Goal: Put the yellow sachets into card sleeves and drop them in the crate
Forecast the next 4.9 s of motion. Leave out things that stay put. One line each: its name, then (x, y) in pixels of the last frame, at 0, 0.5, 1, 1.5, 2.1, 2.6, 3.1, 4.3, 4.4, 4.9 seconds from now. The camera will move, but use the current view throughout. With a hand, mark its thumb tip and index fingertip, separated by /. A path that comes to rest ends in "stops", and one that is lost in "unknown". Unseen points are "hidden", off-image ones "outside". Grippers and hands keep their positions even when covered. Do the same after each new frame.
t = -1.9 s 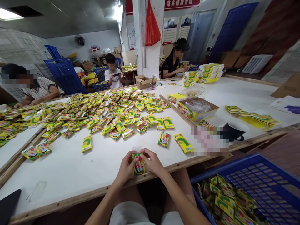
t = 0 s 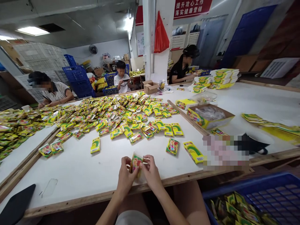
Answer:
yellow sachet pack: (136, 164) (139, 171) (136, 173) (144, 170) hidden hidden hidden hidden hidden hidden
yellow sachet pack: (135, 138) (135, 138) (135, 138) (135, 138) (141, 150) (137, 156) (140, 157) (141, 158) (140, 160) (141, 164)
left hand: (137, 164)/(131, 160) (137, 167)/(137, 161) (134, 162)/(135, 163) (134, 159)/(136, 157) (136, 148)/(137, 146) (129, 153)/(136, 156) (130, 157)/(135, 156) (144, 167)/(133, 153) (143, 168)/(134, 153) (141, 168)/(137, 157)
right hand: (143, 163)/(144, 159) (142, 161)/(139, 162) (138, 161)/(136, 162) (150, 164)/(147, 164) (168, 165)/(166, 163) (145, 153)/(149, 148) (144, 155)/(146, 150) (142, 158)/(145, 153) (141, 159)/(146, 151) (145, 163)/(147, 154)

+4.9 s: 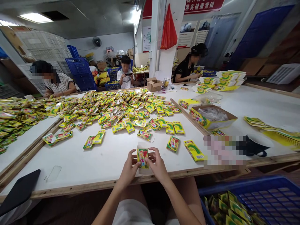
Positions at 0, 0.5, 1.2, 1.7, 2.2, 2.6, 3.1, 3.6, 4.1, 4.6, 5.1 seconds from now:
yellow sachet pack: (143, 157) (143, 165) (143, 166) (144, 165) hidden hidden hidden hidden hidden hidden hidden
yellow sachet pack: (99, 137) (99, 137) (99, 137) (99, 137) (109, 139) (134, 161) (139, 166) (139, 166) (138, 164) hidden hidden
yellow sachet pack: (89, 142) (89, 142) (89, 142) (89, 142) (89, 142) (89, 142) (89, 142) (89, 142) (89, 142) (102, 140) (137, 162)
left hand: (142, 161)/(139, 151) (141, 162)/(142, 155) (142, 155)/(142, 154) (141, 159)/(143, 156) (111, 143)/(108, 137) (131, 156)/(131, 153) (137, 160)/(138, 157) (137, 156)/(138, 156) (138, 159)/(139, 157) (102, 144)/(105, 135) (140, 161)/(136, 151)
right hand: (146, 157)/(148, 149) (146, 157)/(144, 155) (144, 154)/(143, 154) (145, 156)/(144, 158) (189, 168)/(190, 169) (143, 160)/(144, 154) (142, 156)/(140, 157) (140, 154)/(139, 156) (139, 157)/(137, 157) (201, 168)/(202, 167) (141, 157)/(143, 152)

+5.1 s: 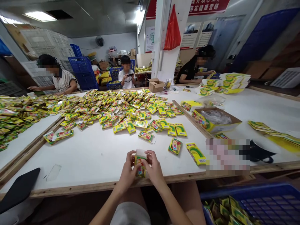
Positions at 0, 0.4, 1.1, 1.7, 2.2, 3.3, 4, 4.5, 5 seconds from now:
yellow sachet pack: (140, 165) (140, 168) (140, 168) (149, 168) hidden hidden hidden hidden hidden
yellow sachet pack: (197, 154) (197, 154) (197, 154) (197, 154) (195, 152) (146, 166) (145, 166) (147, 165) hidden
left hand: (141, 163)/(137, 153) (137, 160)/(138, 157) (137, 157)/(138, 157) (136, 162)/(135, 156) (136, 162)/(136, 160) (143, 158)/(143, 154) (142, 155)/(142, 154) (143, 157)/(144, 157) (115, 127)/(114, 124)
right hand: (142, 159)/(144, 153) (142, 157)/(141, 155) (140, 155)/(139, 156) (151, 160)/(148, 160) (190, 157)/(196, 148) (149, 154)/(147, 153) (146, 153)/(145, 155) (145, 156)/(144, 156) (200, 152)/(199, 145)

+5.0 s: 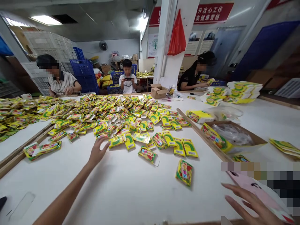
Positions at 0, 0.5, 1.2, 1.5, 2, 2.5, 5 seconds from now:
bunch of yellow sachet packs: (152, 142) (143, 145) (144, 164) (142, 163) (142, 163) (148, 165) (151, 172)
left hand: (110, 142)/(110, 137) (123, 133)/(122, 128) (118, 159)/(119, 148) (108, 152)/(107, 144) (122, 133)/(119, 128) (128, 124)/(126, 127) outside/(157, 214)
right hand: (221, 188)/(218, 175) (160, 141)/(163, 135) (145, 121)/(147, 120) (131, 128)/(134, 125) (145, 127)/(146, 128) (174, 150)/(174, 149) unknown

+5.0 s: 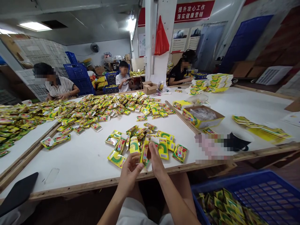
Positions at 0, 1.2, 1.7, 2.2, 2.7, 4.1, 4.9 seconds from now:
yellow sachet pack: (145, 153) (136, 159) (135, 164) (135, 163) (135, 164) (135, 164) (180, 172)
left hand: (143, 163)/(142, 155) (134, 163)/(131, 155) (132, 164)/(130, 155) (132, 162)/(134, 157) (132, 160)/(133, 155) (132, 161)/(133, 156) (139, 152)/(135, 142)

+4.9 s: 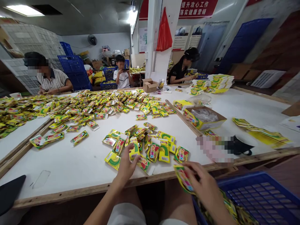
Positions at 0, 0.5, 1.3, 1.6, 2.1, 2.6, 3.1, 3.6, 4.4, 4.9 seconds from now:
yellow sachet pack: (134, 150) (135, 145) (130, 168) (130, 170) (131, 170) (206, 188) hidden hidden hidden hidden
yellow sachet pack: hidden hidden (133, 147) (133, 147) (133, 147) (133, 149) (136, 156) (118, 153) hidden hidden
yellow sachet pack: (143, 164) (143, 164) (143, 164) (143, 164) (143, 164) (143, 164) (143, 164) (134, 163) (134, 163) (133, 167)
left hand: (139, 155)/(135, 144) (132, 143)/(127, 137) (127, 162)/(128, 156) (129, 160)/(129, 160) (128, 162)/(129, 159) (134, 157)/(129, 151) (130, 160)/(126, 155) (116, 156)/(114, 155) (133, 164)/(127, 152) (131, 160)/(131, 156)
right hand: (182, 168)/(179, 163) (158, 162)/(156, 158) (135, 158)/(132, 154) (133, 158)/(131, 159) (133, 161)/(131, 159) (203, 172)/(201, 170) (144, 159)/(142, 155) (136, 166)/(134, 156) (137, 161)/(139, 152) (137, 156)/(135, 155)

